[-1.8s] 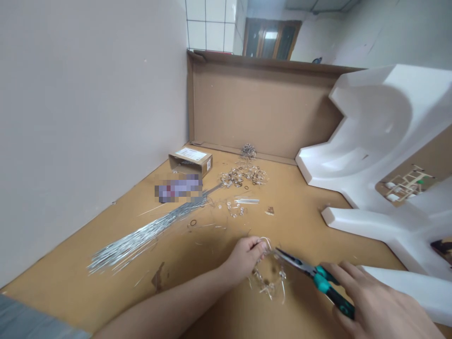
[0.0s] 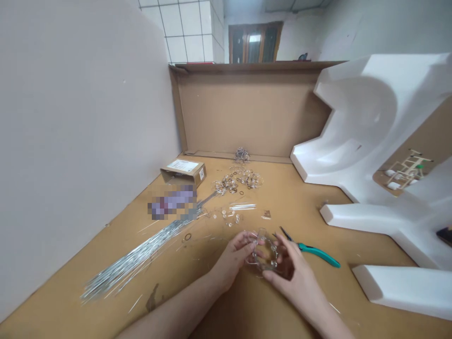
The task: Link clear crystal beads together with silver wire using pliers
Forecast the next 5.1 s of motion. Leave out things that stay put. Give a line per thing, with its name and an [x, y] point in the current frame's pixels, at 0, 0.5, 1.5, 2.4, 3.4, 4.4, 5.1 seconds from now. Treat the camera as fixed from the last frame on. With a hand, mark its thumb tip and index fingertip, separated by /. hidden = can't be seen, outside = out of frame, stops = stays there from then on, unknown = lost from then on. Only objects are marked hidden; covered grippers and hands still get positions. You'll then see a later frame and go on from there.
crystal bead and wire ring: [263, 253] [268, 259] [279, 266] [275, 262] [266, 262] [265, 265] [268, 269]
left hand: [256, 244]/[257, 237] [271, 267]/[267, 247] [276, 304]/[270, 238] [274, 301]/[264, 232] [273, 290]/[267, 244] [273, 301]/[268, 248] [274, 302]/[269, 248]
right hand: [268, 266]/[276, 235] [270, 270]/[271, 243] [284, 256]/[278, 250] [279, 258]/[285, 257] [287, 270]/[286, 241] [285, 275]/[281, 243] [285, 271]/[279, 251]

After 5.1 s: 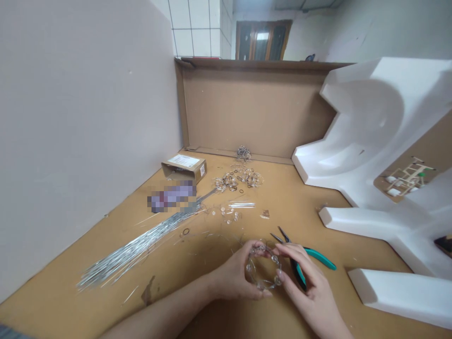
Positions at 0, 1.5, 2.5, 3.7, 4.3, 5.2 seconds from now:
crystal bead and wire ring: [264, 267] [261, 259] [273, 269] [278, 260] [281, 259] [282, 256]
left hand: [269, 300]/[267, 247] [273, 298]/[261, 236] [273, 304]/[259, 235] [266, 288]/[269, 240] [277, 286]/[284, 221] [270, 255]/[280, 246]
right hand: [281, 270]/[277, 251] [256, 287]/[271, 239] [263, 276]/[270, 245] [264, 263]/[281, 239] [268, 262]/[282, 236] [271, 257]/[286, 234]

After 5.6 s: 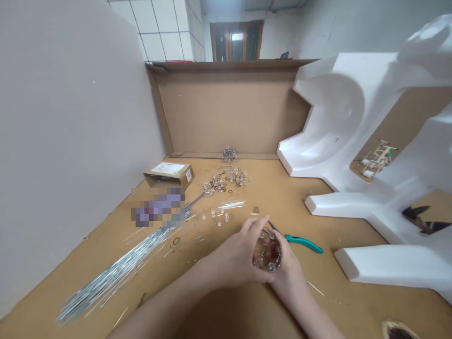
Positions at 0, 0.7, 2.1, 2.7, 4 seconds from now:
crystal bead and wire ring: [267, 250] [267, 256] [270, 265] [261, 253] [252, 246]
left hand: [275, 282]/[270, 218] [247, 238]/[263, 222] [273, 249]/[279, 252] [255, 223]/[252, 246] [240, 214]/[242, 236]
right hand: [263, 259]/[268, 232] [256, 268]/[267, 230] [256, 268]/[262, 232] [260, 266]/[262, 233] [268, 254]/[261, 238]

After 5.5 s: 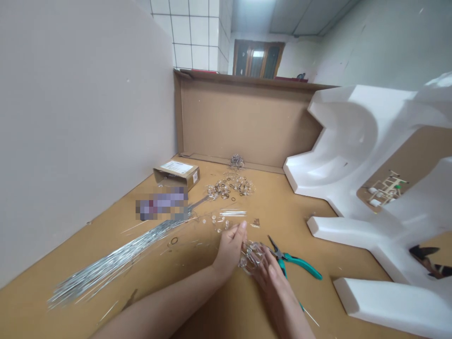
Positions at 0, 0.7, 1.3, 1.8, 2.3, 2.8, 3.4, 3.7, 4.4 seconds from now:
crystal bead and wire ring: [252, 258] [258, 270] [267, 279] [267, 254] [283, 209] [279, 209] stops
left hand: [246, 223]/[243, 244] [256, 237]/[248, 258] [268, 263]/[262, 274] [274, 237]/[265, 246] [296, 199]/[288, 203] [296, 198]/[290, 200] [237, 194]/[238, 189] [192, 209]/[191, 215] [205, 220]/[196, 225]
right hand: [271, 265]/[263, 246] [260, 272]/[260, 265] [275, 258]/[265, 259] [281, 252]/[259, 251] [278, 252]/[259, 249] [271, 257]/[261, 249] [265, 264]/[259, 259] [263, 267]/[259, 262] [376, 275]/[372, 307]

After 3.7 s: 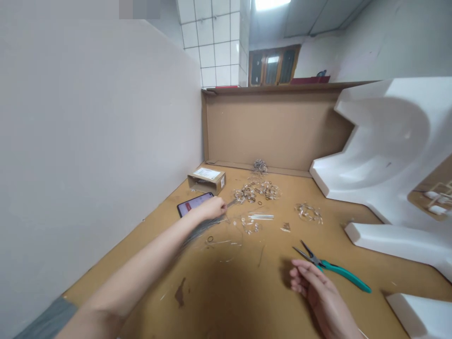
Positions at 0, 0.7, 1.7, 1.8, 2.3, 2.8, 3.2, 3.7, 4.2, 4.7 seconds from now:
single silver wire: hidden hidden [255, 226] [258, 226] [286, 262] [287, 273] [282, 258] [282, 254] [282, 271] [285, 278]
left hand: [224, 210]/[224, 215] [236, 220]/[228, 225] [252, 230]/[254, 228] [257, 231]/[257, 228] [276, 272]/[275, 272] [270, 267]/[270, 273] [272, 253]/[268, 258] [270, 249]/[266, 254] [276, 268]/[274, 277] [277, 272]/[274, 281]
right hand: [300, 267]/[295, 263] [441, 284]/[439, 318] [343, 247]/[338, 267] [338, 248]/[331, 264] [299, 269]/[289, 255] [296, 275]/[299, 290] [298, 277]/[298, 283] [296, 264]/[298, 274] [286, 277]/[292, 299] [288, 289]/[284, 303]

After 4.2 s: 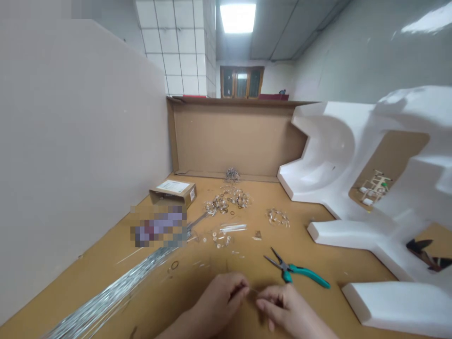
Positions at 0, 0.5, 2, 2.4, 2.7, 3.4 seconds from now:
green-handled pliers: [289, 270] [289, 270] [289, 270] [290, 276] [292, 272] [270, 300]
single silver wire: [254, 291] [256, 299] [247, 267] [242, 262] stops
left hand: [248, 289]/[247, 299] [249, 294]/[246, 305] [240, 268]/[241, 273] [234, 263]/[236, 266] [232, 261]/[236, 267] [232, 268]/[240, 265]
right hand: [257, 298]/[265, 323] [259, 313]/[256, 330] [281, 276]/[275, 263] [302, 294]/[298, 274] [304, 286]/[301, 278] [271, 314]/[270, 313]

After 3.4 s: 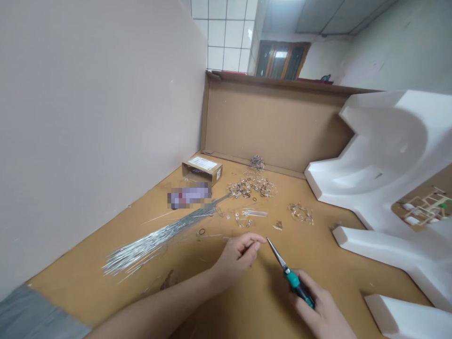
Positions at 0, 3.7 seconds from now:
single silver wire: [266, 242] [284, 250]
left hand: [260, 245]/[265, 244] [252, 249]/[247, 254]

